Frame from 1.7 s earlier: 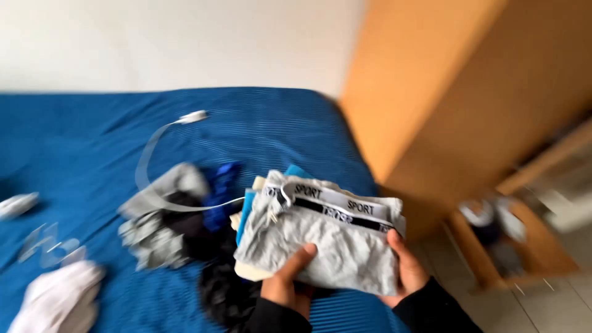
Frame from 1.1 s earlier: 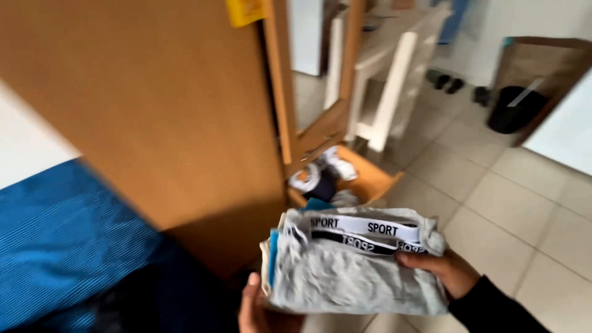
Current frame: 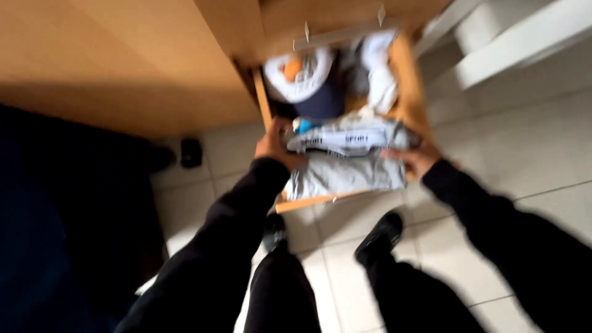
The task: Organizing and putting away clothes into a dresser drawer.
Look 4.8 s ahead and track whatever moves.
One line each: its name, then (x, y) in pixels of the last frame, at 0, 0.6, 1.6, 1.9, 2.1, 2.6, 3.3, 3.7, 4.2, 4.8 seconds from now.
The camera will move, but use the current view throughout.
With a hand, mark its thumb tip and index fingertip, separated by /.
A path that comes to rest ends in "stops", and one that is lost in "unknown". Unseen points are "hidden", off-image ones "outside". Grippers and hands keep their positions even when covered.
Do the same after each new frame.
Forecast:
stack of folded underwear with grey SPORT pair on top: (346, 159) (338, 131) (316, 131) (314, 129) (316, 126) (320, 136) (339, 229) (339, 229) (339, 229) hidden
left hand: (305, 157)/(289, 127) (300, 118)/(303, 104) (284, 141)/(281, 110) (264, 106)/(270, 98) (263, 93)/(267, 87) (297, 148)/(289, 118) (306, 169)/(287, 127) unknown
right hand: (392, 154)/(390, 131) (359, 123)/(363, 100) (336, 147)/(331, 100) (334, 145)/(330, 99) (336, 142)/(330, 94) (338, 145)/(335, 98) (337, 161)/(351, 105) unknown

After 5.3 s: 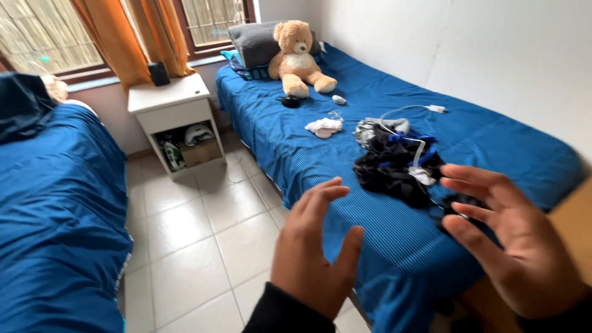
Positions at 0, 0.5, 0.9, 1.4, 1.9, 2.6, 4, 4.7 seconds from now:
light grey underwear: (367, 132) (367, 132) (367, 132) (377, 141) (363, 113) (372, 110) (381, 104) (382, 123)
left hand: (360, 230)/(343, 192) (342, 99)/(342, 85) (350, 88)/(352, 81) (377, 139)/(377, 132) (374, 111)/(377, 105) (363, 102)/(364, 94) (356, 72)/(363, 73) (348, 85)/(354, 82)
right hand: (451, 216)/(450, 171) (387, 99)/(390, 81) (376, 78)/(379, 68) (375, 85)/(382, 79) (377, 104)/(386, 94) (374, 104)/(377, 97) (438, 108)/(440, 102) (443, 143)/(435, 143)

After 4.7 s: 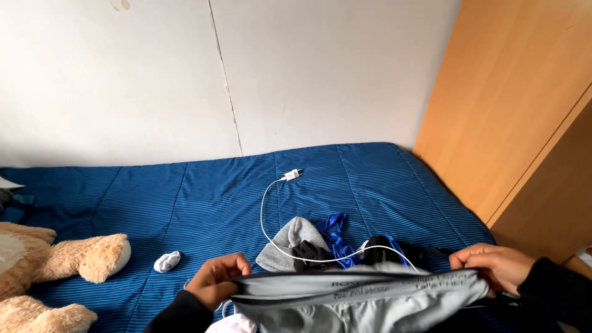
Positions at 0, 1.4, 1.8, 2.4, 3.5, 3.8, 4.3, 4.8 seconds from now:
light grey underwear: (356, 301) outside outside outside outside outside outside outside
left hand: (236, 291)/(246, 279) outside/(322, 291) outside outside outside outside outside outside
right hand: (464, 267)/(465, 277) outside outside outside outside outside outside outside

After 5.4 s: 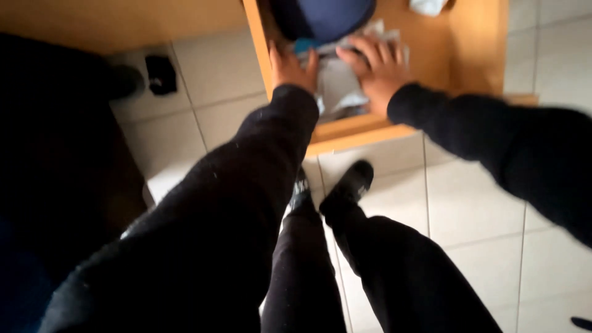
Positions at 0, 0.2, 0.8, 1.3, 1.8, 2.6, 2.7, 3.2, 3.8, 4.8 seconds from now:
light grey underwear: (338, 83) (337, 94) (318, 125) (318, 125) (318, 125) (318, 125) (318, 125) (318, 125) (318, 125) hidden
left hand: (307, 72)/(311, 48) (308, 83)/(313, 59) (275, 212)/(229, 135) outside unknown
right hand: (356, 105)/(338, 51) (361, 113)/(355, 56) (361, 146)/(383, 64) unknown

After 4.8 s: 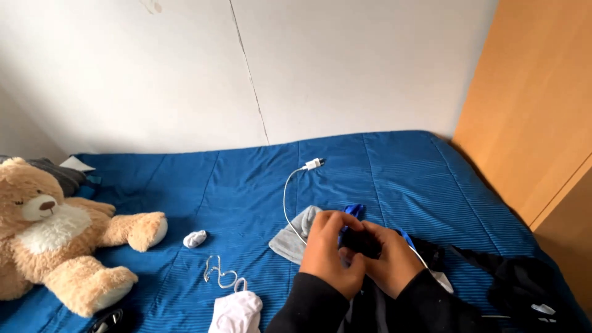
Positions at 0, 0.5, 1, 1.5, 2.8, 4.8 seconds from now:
black underwear with wide waistband: (361, 254) (309, 276) (333, 287) (370, 285) (361, 273) (335, 325)
left hand: (356, 252)/(354, 230) (295, 263)/(304, 241) (277, 267)/(283, 247) (264, 270)/(278, 260) (270, 218)/(287, 224) (307, 326)/(304, 304)
right hand: (346, 255)/(343, 231) (320, 268)/(318, 243) (404, 287)/(396, 262) (460, 267)/(456, 253) (508, 260)/(493, 257) unknown

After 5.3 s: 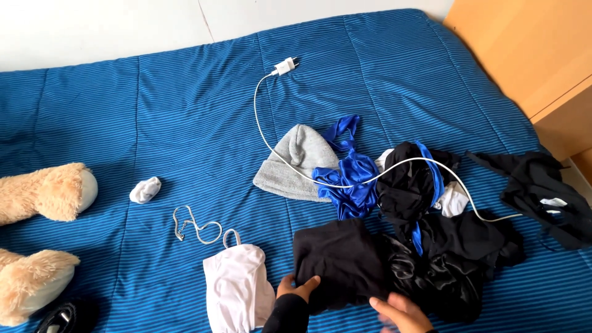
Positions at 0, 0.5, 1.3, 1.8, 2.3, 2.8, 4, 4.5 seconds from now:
black underwear with wide waistband: (339, 264) (337, 283) outside (191, 328) (243, 288) stops
black garment with blue trim: (409, 183) (409, 183) (409, 183) (409, 183) (409, 183) (418, 186) (431, 269) (414, 224)
right hand: (376, 302)/(387, 289) (345, 270)/(341, 264) (294, 275)/(288, 257) outside/(312, 294) (410, 264)/(408, 238) (399, 221)/(399, 204) (475, 258)/(481, 246) (470, 199)/(467, 183)

